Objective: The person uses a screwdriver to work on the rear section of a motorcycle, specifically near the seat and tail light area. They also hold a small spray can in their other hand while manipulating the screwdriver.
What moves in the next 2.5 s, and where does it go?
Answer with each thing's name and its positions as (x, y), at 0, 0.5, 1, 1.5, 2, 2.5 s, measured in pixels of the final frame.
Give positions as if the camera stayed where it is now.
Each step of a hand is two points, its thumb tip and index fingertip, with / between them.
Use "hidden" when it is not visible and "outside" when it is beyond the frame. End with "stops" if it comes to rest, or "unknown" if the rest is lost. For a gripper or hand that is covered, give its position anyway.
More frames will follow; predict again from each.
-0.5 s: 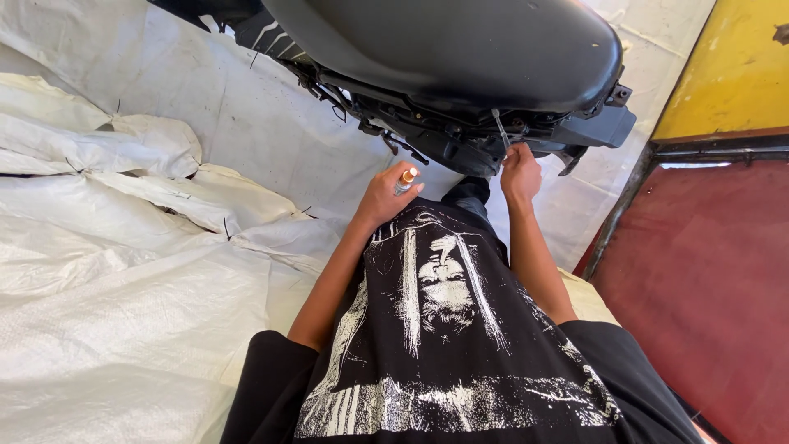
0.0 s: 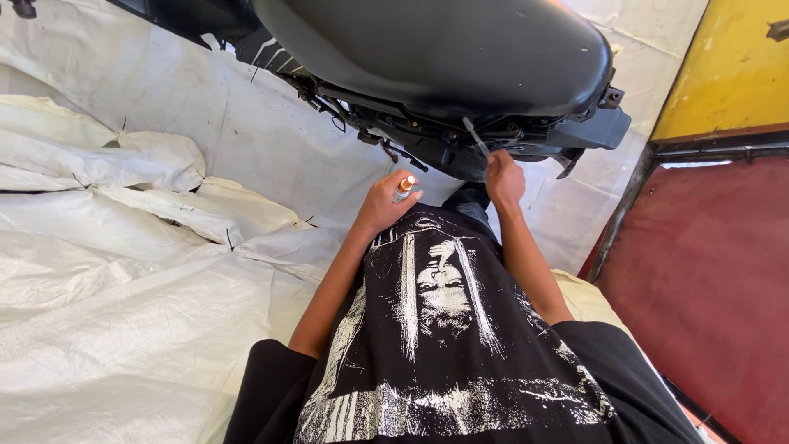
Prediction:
slim gray brush-like hand tool: (477, 138) (503, 137) (466, 141) (481, 133) (469, 128) (460, 135)
right hand: (492, 161)/(488, 158) (514, 161)/(508, 158) (484, 161)/(481, 161) (494, 156)/(491, 154) (485, 147)/(486, 150) (481, 151)/(481, 154)

